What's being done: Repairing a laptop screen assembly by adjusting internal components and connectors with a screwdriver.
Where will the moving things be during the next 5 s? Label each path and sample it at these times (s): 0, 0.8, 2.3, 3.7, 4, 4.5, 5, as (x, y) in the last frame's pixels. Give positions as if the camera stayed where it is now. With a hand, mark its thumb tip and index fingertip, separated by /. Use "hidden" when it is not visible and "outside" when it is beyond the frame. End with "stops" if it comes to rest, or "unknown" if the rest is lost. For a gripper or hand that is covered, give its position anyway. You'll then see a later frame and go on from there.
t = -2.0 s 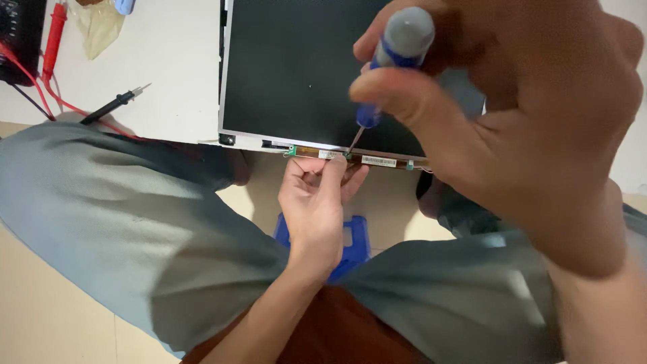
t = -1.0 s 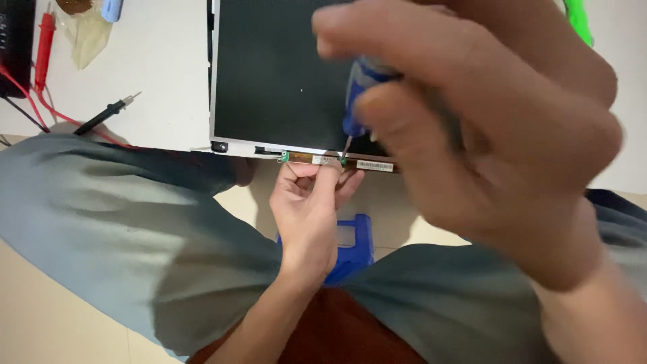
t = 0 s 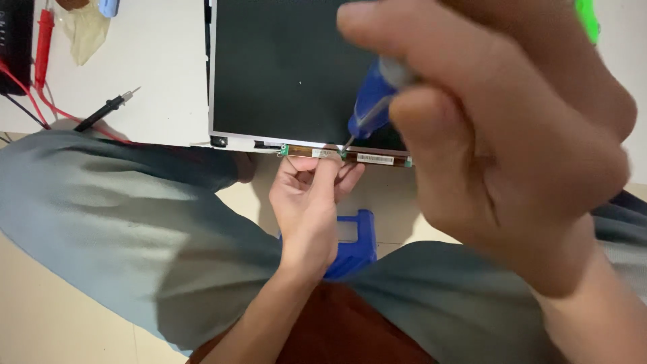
blue and gray screwdriver: (366, 117) (374, 114) (371, 115) (389, 105) (373, 117) (384, 90) (376, 85)
narrow inverter circuit board with white labels: (345, 156) (302, 151) (342, 157) stops
right hand: (360, 139)/(406, 67) (343, 122)/(392, 50) (351, 132)/(418, 75) (374, 130)/(461, 80) (370, 114)/(459, 66) (327, 114)/(412, 67) (341, 108)/(434, 66)

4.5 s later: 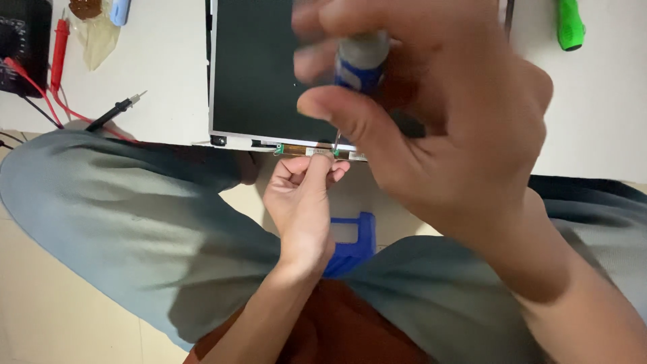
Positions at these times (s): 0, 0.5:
right hand: (303, 106)/(373, 60) (316, 100)/(392, 59)

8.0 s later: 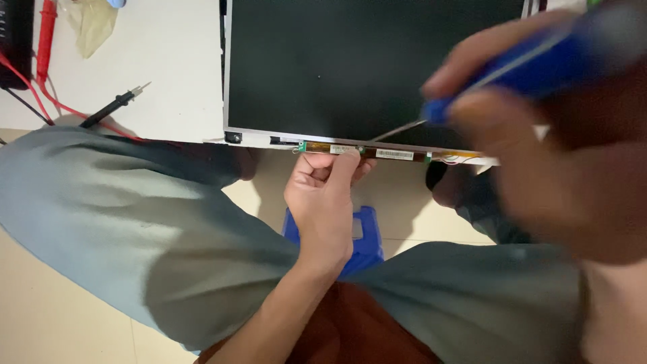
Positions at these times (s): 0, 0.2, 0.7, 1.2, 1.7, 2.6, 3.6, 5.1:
blue and gray screwdriver: (450, 107) (497, 86) (426, 111) (419, 104) (451, 135) (447, 117) (479, 77) (460, 79)
right hand: (495, 68)/(466, 68) (536, 50)/(485, 58) (471, 50)/(453, 63) (406, 48)/(416, 81) (394, 80)/(419, 137) (467, 114)/(482, 54) (524, 52)/(523, 41) (492, 39)/(495, 36)

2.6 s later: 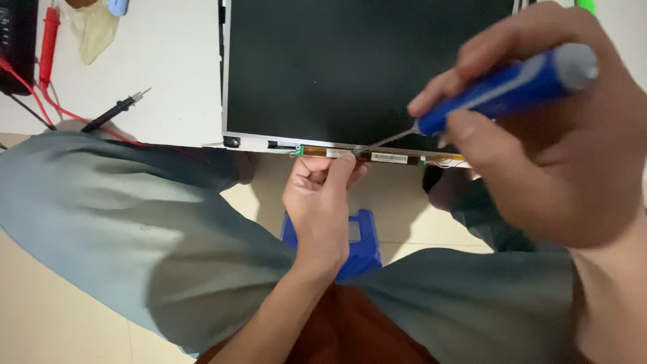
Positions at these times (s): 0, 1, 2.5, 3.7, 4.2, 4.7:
blue and gray screwdriver: (435, 121) (468, 82) (450, 85) (461, 77) (474, 80) (479, 82)
narrow inverter circuit board with white labels: (360, 155) (360, 156) (360, 156) (361, 156) (363, 161) (367, 167)
left hand: (346, 156)/(335, 166) (348, 160)/(336, 173) (349, 157)/(339, 166) (347, 160)/(340, 168) (355, 166)/(345, 172) (360, 164)/(349, 182)
right hand: (453, 118)/(465, 61) (510, 58)/(510, 48) (480, 46)/(483, 43) (483, 36)/(486, 35) (509, 37)/(508, 28) (510, 46)/(508, 33)

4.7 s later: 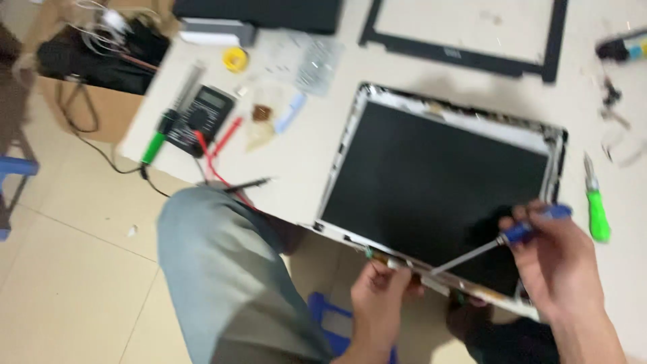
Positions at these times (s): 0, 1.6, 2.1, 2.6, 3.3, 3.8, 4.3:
blue and gray screwdriver: (511, 236) hidden (544, 233) (542, 218) (559, 238) (564, 260) (561, 259)
narrow inverter circuit board with white labels: (409, 272) hidden (432, 237) stops

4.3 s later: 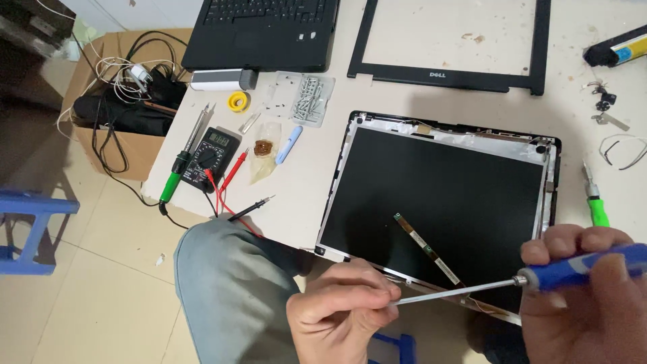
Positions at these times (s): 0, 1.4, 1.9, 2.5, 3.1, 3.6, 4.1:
blue and gray screwdriver: (536, 278) (511, 256) (507, 252) (502, 245) (500, 247) (498, 245) (534, 232)
left hand: (389, 306)/(388, 299) (393, 294)/(396, 284) (397, 288)/(396, 280) (381, 279)/(379, 270) (375, 268)/(379, 262) (377, 270)/(379, 262) (391, 274)/(394, 280)
right hand: (609, 258)/(589, 244) (569, 230)/(546, 220) (562, 225)/(542, 220) (546, 220)/(528, 211) (535, 224)/(526, 216) (532, 222)/(525, 214) (574, 215)/(562, 205)

